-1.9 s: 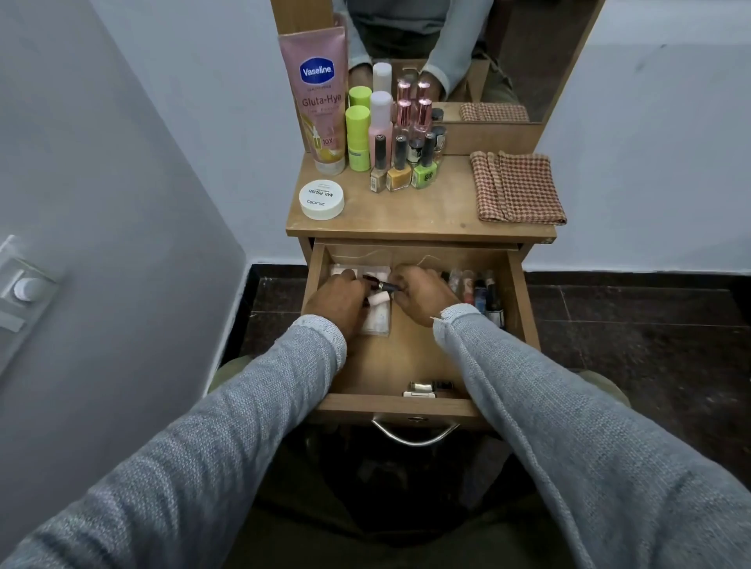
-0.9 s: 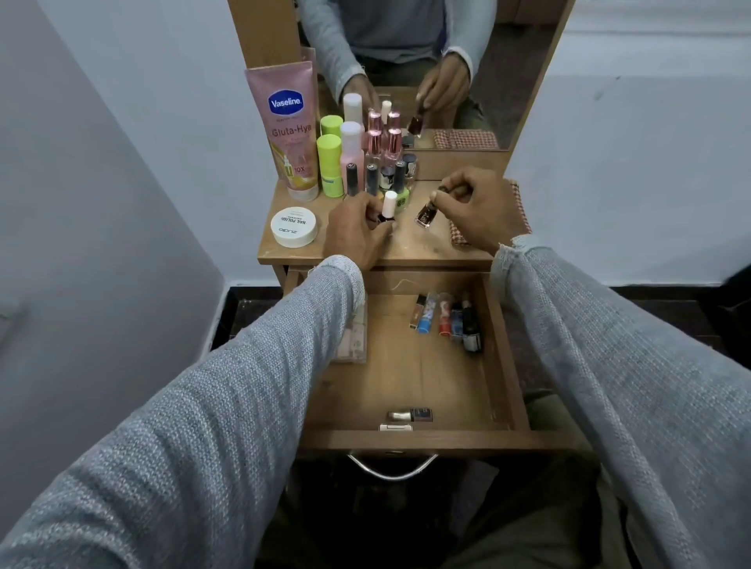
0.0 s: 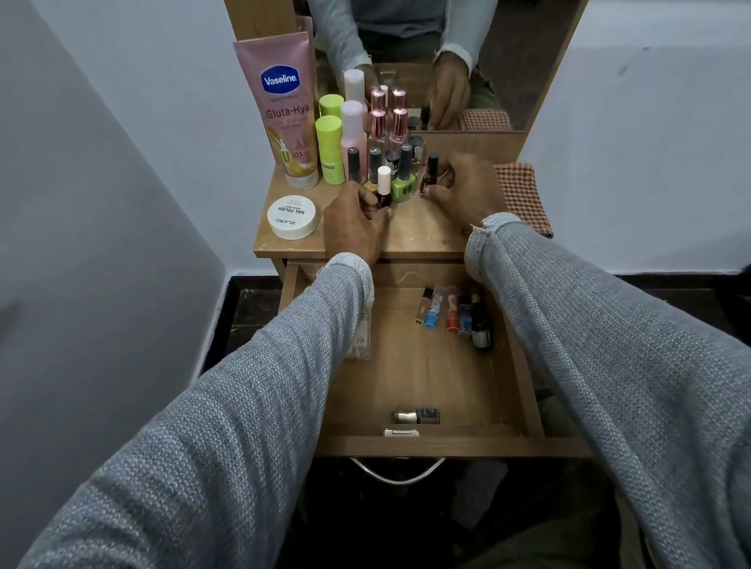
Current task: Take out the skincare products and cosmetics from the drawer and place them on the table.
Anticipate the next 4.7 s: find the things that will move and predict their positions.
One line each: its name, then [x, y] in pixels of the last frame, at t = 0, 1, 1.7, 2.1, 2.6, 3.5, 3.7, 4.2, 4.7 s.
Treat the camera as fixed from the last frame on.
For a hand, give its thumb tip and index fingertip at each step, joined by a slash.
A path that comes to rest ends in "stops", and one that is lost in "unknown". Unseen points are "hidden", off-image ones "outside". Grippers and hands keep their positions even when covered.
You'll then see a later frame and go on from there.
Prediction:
grey nail polish with silver cap: [418, 415] [418, 415] [418, 415] [418, 415] [422, 415] [401, 248] [405, 216] [412, 210] [414, 205]
black nail polish with white label: [480, 324] [480, 324] [470, 328] [462, 316] [475, 294] [457, 264] [454, 243] [445, 212] [440, 206]
left hand: [390, 209]/[374, 202] [385, 278]/[380, 245] [421, 377]/[422, 368] [411, 408]/[409, 409] [408, 409]/[406, 410] [407, 264]/[394, 252] [414, 231]/[396, 222] [416, 229]/[404, 220] [423, 221]/[402, 221]
right hand: [427, 190]/[435, 178] [454, 290]/[454, 290] [468, 318]/[459, 311] [460, 310]/[451, 299] [482, 288]/[474, 277] [458, 249]/[463, 233] [454, 226]/[460, 207] [442, 197]/[445, 177] [432, 215]/[440, 185]

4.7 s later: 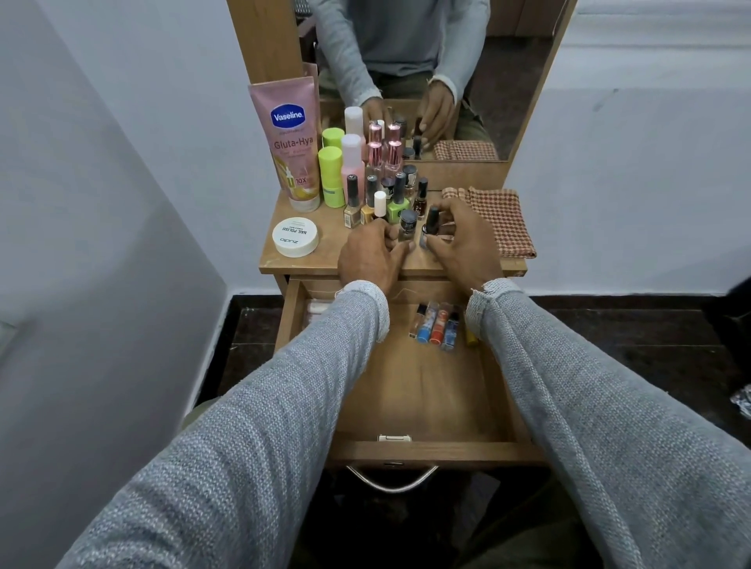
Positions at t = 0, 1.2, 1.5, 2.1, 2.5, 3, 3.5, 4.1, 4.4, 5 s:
grey nail polish with silver cap: [407, 226] [404, 212] stops
black nail polish with white label: [431, 228] [420, 214] stops
small blue spray bottle: [451, 332] [451, 332] [451, 332] [451, 332] [451, 332] hidden hidden [436, 348] [425, 336] [399, 288]
left hand: [415, 241]/[396, 241] [404, 227]/[396, 234] [406, 226]/[397, 234] [403, 234]/[395, 242] [393, 270]/[396, 266] [396, 329]/[403, 327] [393, 338]/[403, 338] [397, 338]/[404, 334] [420, 343]/[419, 329] [403, 294]/[401, 282]
right hand: [424, 235]/[430, 209] [420, 229]/[430, 210] [421, 228]/[429, 211] [425, 234]/[434, 205] [443, 270]/[440, 259] [442, 339]/[444, 319] [442, 359]/[436, 314] [432, 342]/[430, 306] [426, 331]/[421, 291] [411, 308]/[410, 276]

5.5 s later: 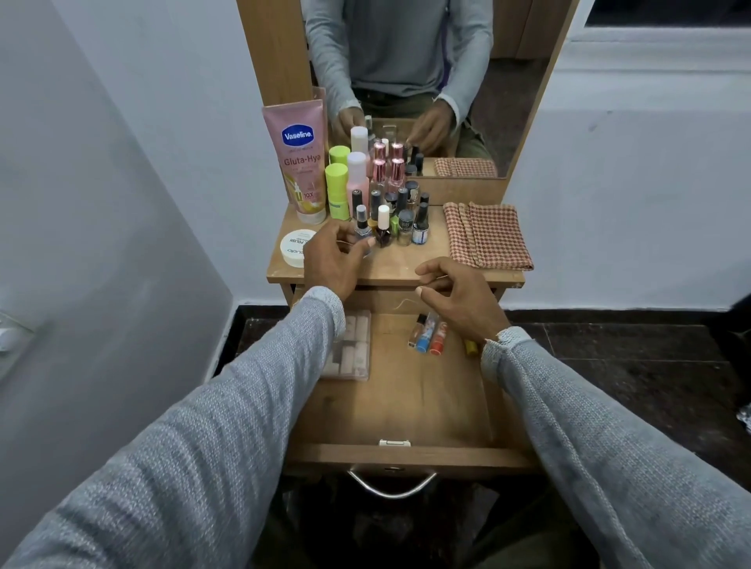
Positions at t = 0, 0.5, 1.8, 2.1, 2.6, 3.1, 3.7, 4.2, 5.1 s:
lip balm tube with blue cap: [426, 336] [426, 336] [420, 348] [420, 353] [414, 363] [417, 371] [392, 337] [377, 329] [347, 276]
lip balm tube with orange-red cap: [439, 338] [439, 338] [439, 338] [439, 338] [438, 343] [429, 358] [424, 356] [410, 332] [401, 310]
left hand: [370, 240]/[358, 236] [376, 239]/[363, 234] [380, 334]/[386, 324] [384, 347]/[393, 341] [414, 380]/[413, 351] [427, 384]/[426, 342] [386, 341]/[386, 331] [377, 337]/[372, 327] [343, 288]/[331, 282]
right hand: [420, 288]/[417, 271] [410, 271]/[409, 268] [429, 334]/[421, 324] [438, 347]/[418, 333] [440, 344]/[423, 315] [435, 362]/[422, 351] [431, 360]/[426, 349] [413, 340]/[419, 332] [405, 323]/[411, 318]

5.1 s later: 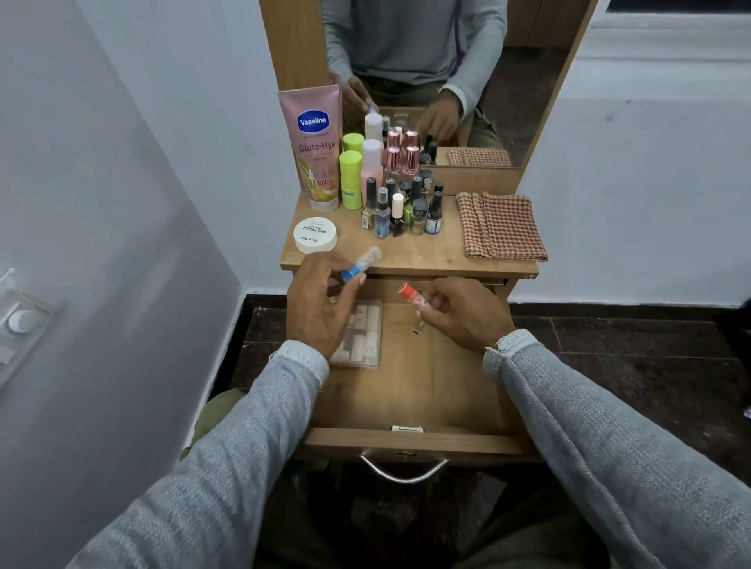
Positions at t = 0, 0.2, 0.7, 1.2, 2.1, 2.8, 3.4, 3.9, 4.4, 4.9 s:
lip balm tube with blue cap: [361, 264] [386, 255] [391, 238] stops
lip balm tube with orange-red cap: [415, 298] [411, 284] [409, 258] [400, 250] stops
clear plastic box of artificial nails: [359, 334] [359, 334] [359, 334] [359, 334] [359, 334] [359, 334] [359, 334] [313, 333] [322, 339] [279, 275]
round white jar: [315, 235] [315, 235] [315, 235] [315, 235] [315, 235] [315, 235] [315, 235] [314, 235] [318, 236] [258, 202]
left hand: [357, 275]/[346, 269] [369, 260]/[368, 252] [376, 248]/[373, 232] [365, 255]/[366, 227] [372, 260]/[364, 225] [363, 276]/[360, 238] [306, 265]/[290, 232] [324, 258]/[295, 222] [333, 252]/[300, 213] [274, 211]/[229, 179]
right hand: [418, 312]/[424, 307] [416, 295]/[419, 283] [417, 260]/[416, 245] [415, 251]/[415, 231] [413, 252]/[420, 231] [417, 258]/[430, 230] [365, 326]/[384, 344] [354, 326]/[364, 321] [364, 326]/[364, 328] [339, 256]/[353, 248]

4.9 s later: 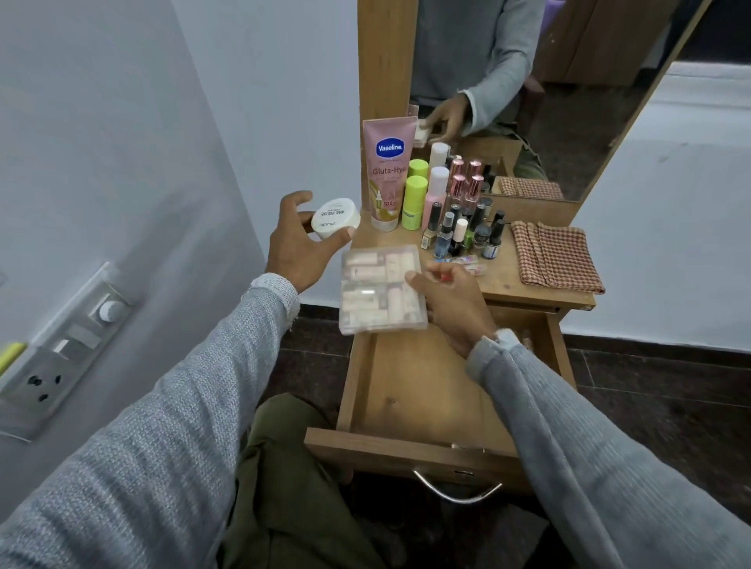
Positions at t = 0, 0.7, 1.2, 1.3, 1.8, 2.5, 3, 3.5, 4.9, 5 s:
clear plastic box of artificial nails: [383, 289] [380, 264] [376, 262] [378, 261] [381, 255] stops
round white jar: [336, 218] [361, 259] [362, 256] [364, 253] [370, 242] stops
yellow lip balm tube: [528, 347] [528, 347] [528, 347] [528, 347] [528, 347] hidden hidden [489, 351] [400, 261] [399, 260]
left hand: [353, 228]/[313, 195] [378, 275]/[347, 236] [374, 284]/[352, 236] [370, 275]/[351, 234] [370, 263]/[359, 230] [423, 326]/[428, 318] [438, 365]/[442, 361] [446, 350]/[448, 350] [409, 343]/[412, 340] [411, 346]/[412, 343]
right hand: [409, 274]/[420, 268] [390, 258]/[404, 248] [395, 287]/[404, 246] [397, 282]/[404, 245] [395, 282]/[405, 250] [502, 341]/[511, 339] [512, 356]/[513, 338] [486, 350]/[501, 347] [398, 274]/[403, 256] [405, 273]/[405, 257]

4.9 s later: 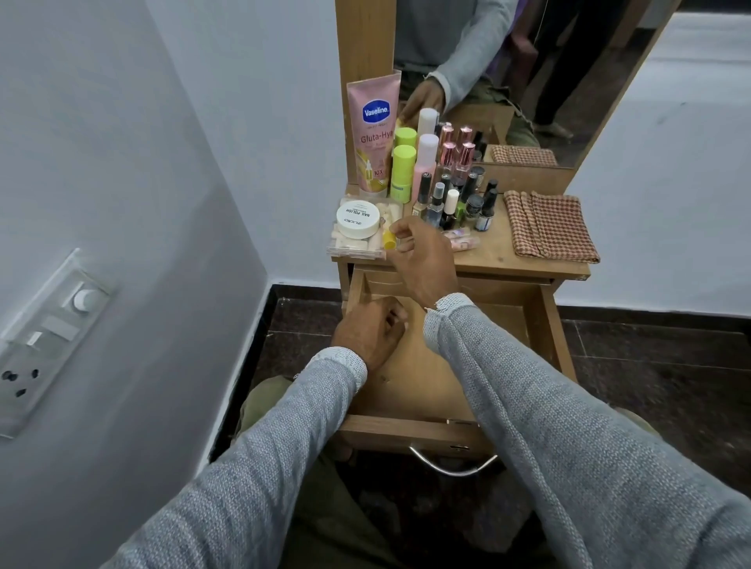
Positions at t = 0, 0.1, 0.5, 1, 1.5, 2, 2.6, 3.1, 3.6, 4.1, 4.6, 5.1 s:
small clear vial with black cap: [463, 316] [463, 316] [463, 316] [463, 316] [461, 315] [421, 251] [396, 226] stops
left hand: [402, 320]/[404, 318] [404, 323]/[404, 321] [404, 325]/[404, 321] [408, 329]/[411, 328] [408, 329]/[411, 329] [397, 296]/[401, 298] [370, 249]/[340, 208] [366, 255]/[337, 211] [365, 255]/[337, 214] [379, 252]/[369, 223] [448, 276]/[447, 264] [463, 281]/[467, 274]
right hand: [388, 250]/[392, 231] [395, 248]/[395, 231] [390, 243]/[395, 228] [456, 303]/[462, 313] [461, 317]/[469, 332] [414, 246]/[424, 262] [400, 228]/[405, 249] [407, 245]/[406, 254] [402, 246]/[404, 253] [452, 236]/[451, 240] [520, 238]/[534, 237] [520, 252]/[530, 241]

